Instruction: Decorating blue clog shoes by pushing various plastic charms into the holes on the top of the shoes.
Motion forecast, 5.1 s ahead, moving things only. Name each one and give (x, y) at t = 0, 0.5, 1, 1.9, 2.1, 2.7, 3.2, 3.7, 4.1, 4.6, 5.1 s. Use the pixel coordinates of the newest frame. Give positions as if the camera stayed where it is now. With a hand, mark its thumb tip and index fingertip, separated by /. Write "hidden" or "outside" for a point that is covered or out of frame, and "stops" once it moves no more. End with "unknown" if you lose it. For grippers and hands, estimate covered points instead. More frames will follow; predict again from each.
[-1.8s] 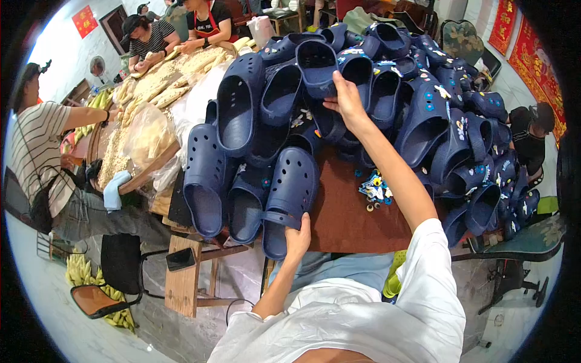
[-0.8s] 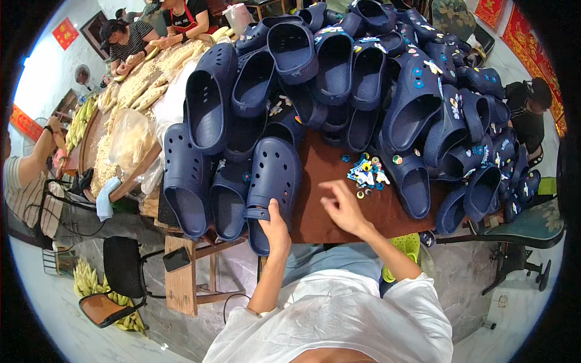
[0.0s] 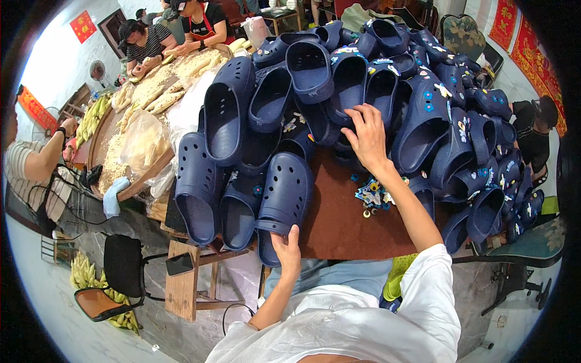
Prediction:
navy strapless clog: (348, 84) (352, 83) (356, 85) (372, 203) (357, 221) (342, 232) (339, 244) stops
blue and white lettering charm: hidden hidden hidden (361, 184) (343, 203) hidden hidden hidden hidden hidden hidden
white cartoon charm: hidden hidden hidden (372, 148) (356, 172) (345, 191) hidden hidden hidden hidden hidden
left hand: (293, 225)/(281, 217) (289, 240)/(280, 233) (294, 236)/(289, 230) (293, 237)/(282, 226) (292, 244)/(278, 234) (339, 205)/(335, 186) (350, 199)/(351, 186) (352, 194)/(351, 186) (348, 193)/(350, 186) stops
right hand: (347, 128)/(349, 109) (358, 119)/(359, 105) (365, 124)/(367, 109) (372, 275)/(365, 271) (358, 287)/(352, 282) (356, 257)/(361, 246) (355, 209)/(358, 194) (357, 204)/(359, 197) (351, 205)/(357, 197) (355, 202)/(361, 199) (354, 205)/(364, 202)

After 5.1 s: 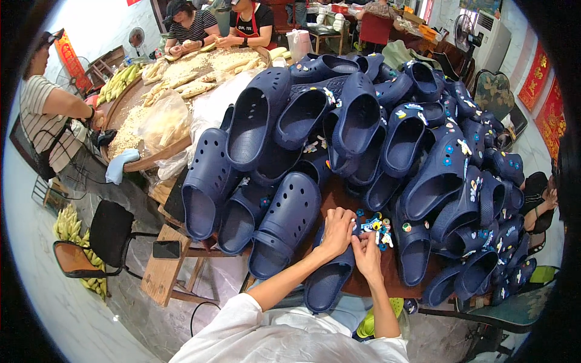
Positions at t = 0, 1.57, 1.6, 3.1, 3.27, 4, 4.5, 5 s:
left hand: (353, 223)/(353, 218) (349, 216)/(349, 211) (350, 217)/(350, 212) (352, 221)/(350, 215) (352, 221)/(349, 214) (345, 237)/(340, 215) (331, 251)/(325, 229) (325, 240)/(326, 218)
right hand: (353, 239)/(363, 237) (351, 227)/(355, 221) (352, 228)/(356, 221) (345, 245)/(359, 243) (346, 241)/(359, 240) (368, 225)/(371, 212) (323, 219)/(333, 211) (350, 212)/(361, 210)

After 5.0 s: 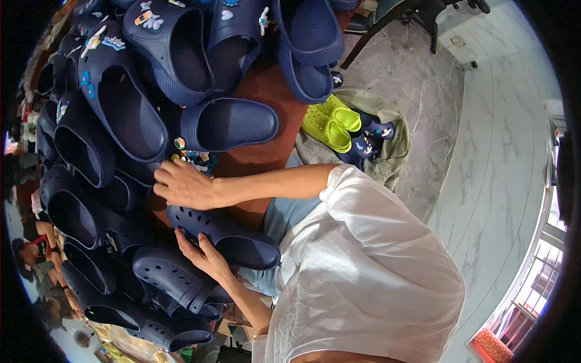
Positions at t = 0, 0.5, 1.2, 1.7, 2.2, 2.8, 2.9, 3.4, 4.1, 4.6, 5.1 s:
navy strapless clog: (227, 238) (229, 237) (231, 237) (230, 238) (231, 233) (221, 237) (219, 239) (218, 242) (230, 228) (231, 226) (220, 233)
blue and white lettering charm: hidden hidden hidden hidden hidden (211, 231) (209, 232) (211, 232) hidden hidden (182, 174)
left hand: (199, 237)/(176, 230) (192, 243)/(183, 246) (195, 233)/(189, 235) (198, 231)/(186, 234) (198, 228)/(184, 229) (212, 230)/(192, 229) (210, 229)/(190, 227) (222, 238)/(197, 241) (234, 230)/(200, 233) (231, 229)/(202, 232) (228, 243)/(199, 235)
right hand: (168, 204)/(165, 191) (194, 246)/(189, 239) (190, 234)/(183, 228) (188, 234)/(184, 225) (185, 231)/(182, 219) (179, 194)/(186, 190) (183, 188)/(199, 181) (181, 209)/(180, 203) (215, 247)/(210, 232) (192, 240)/(197, 224) (182, 182)/(178, 173)

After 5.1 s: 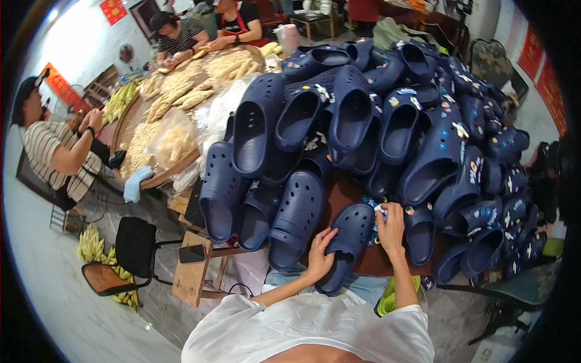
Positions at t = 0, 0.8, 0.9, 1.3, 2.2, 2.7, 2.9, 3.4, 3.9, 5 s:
navy clog with heel strap: (296, 220) (296, 220) (296, 220) (296, 220) (299, 219) (338, 244) (338, 244) (335, 243) (335, 243) hidden
navy strapless clog: (345, 247) (408, 158) (426, 148) (434, 124) (420, 152) stops
blue and white lettering charm: (379, 210) (380, 231) (380, 231) (380, 231) (380, 231) (380, 231) (380, 231) (380, 231) (380, 231) (355, 224)
left hand: (329, 252)/(336, 230) (353, 213)/(351, 186) (334, 218)/(336, 199) (282, 230)/(282, 217) (279, 241)/(289, 216) (320, 256)/(335, 233) (326, 256)/(337, 236) (327, 253)/(335, 237) (321, 259)/(329, 239) unknown
right hand: (379, 213)/(384, 209) (407, 208)/(419, 190) (426, 186)/(436, 171) (443, 137)/(451, 135) (418, 181)/(431, 170) (351, 247)/(364, 225) (335, 266)/(345, 235) (332, 258)/(340, 236) (364, 244)/(366, 232) (357, 227)/(357, 223)

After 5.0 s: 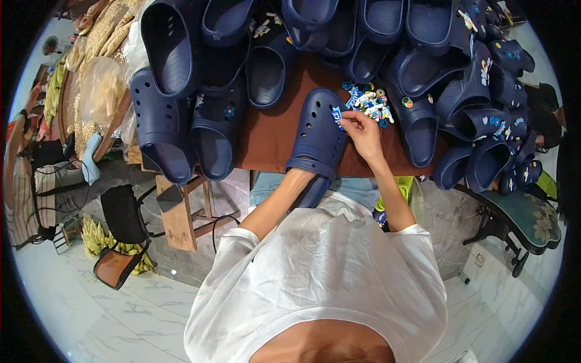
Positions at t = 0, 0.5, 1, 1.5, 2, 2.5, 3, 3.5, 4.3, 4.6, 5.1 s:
round yellow charm: hidden hidden hidden hidden (368, 137) (365, 139) (334, 133) stops
right hand: (340, 121)/(340, 116) (339, 120)/(341, 115) (339, 120)/(343, 118) (342, 120)/(344, 119) (378, 140)/(378, 132) (365, 143)/(368, 136) (337, 139)/(338, 132) (334, 137)/(333, 129) (328, 136)/(338, 126) (354, 129)/(357, 126) (364, 134)/(365, 129)

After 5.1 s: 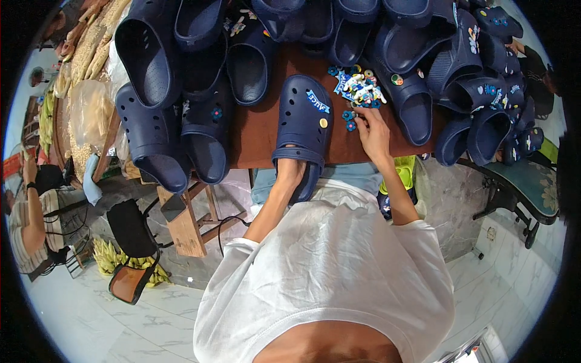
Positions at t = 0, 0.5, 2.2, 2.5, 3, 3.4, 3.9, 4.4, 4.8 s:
small round dark-rimmed charm: hidden (362, 123) (318, 138) (319, 138) (322, 138) (321, 138) hidden hidden hidden
blue flower charm: (350, 126) (350, 126) (350, 126) (350, 126) (351, 123) (316, 96) (310, 96) (316, 100) hidden
left hand: (291, 135)/(297, 125) (292, 134)/(298, 125) (299, 146)/(302, 136) (291, 135)/(298, 126) (293, 120)/(301, 111) (301, 105)/(312, 96) unknown
right hand: (358, 119)/(358, 113) (357, 122)/(357, 115) (351, 123)/(350, 119) (350, 130)/(355, 125) (348, 127)/(351, 121) (321, 101)/(321, 93) (315, 95)/(315, 91) (319, 99)/(320, 95) (337, 99)/(331, 93)

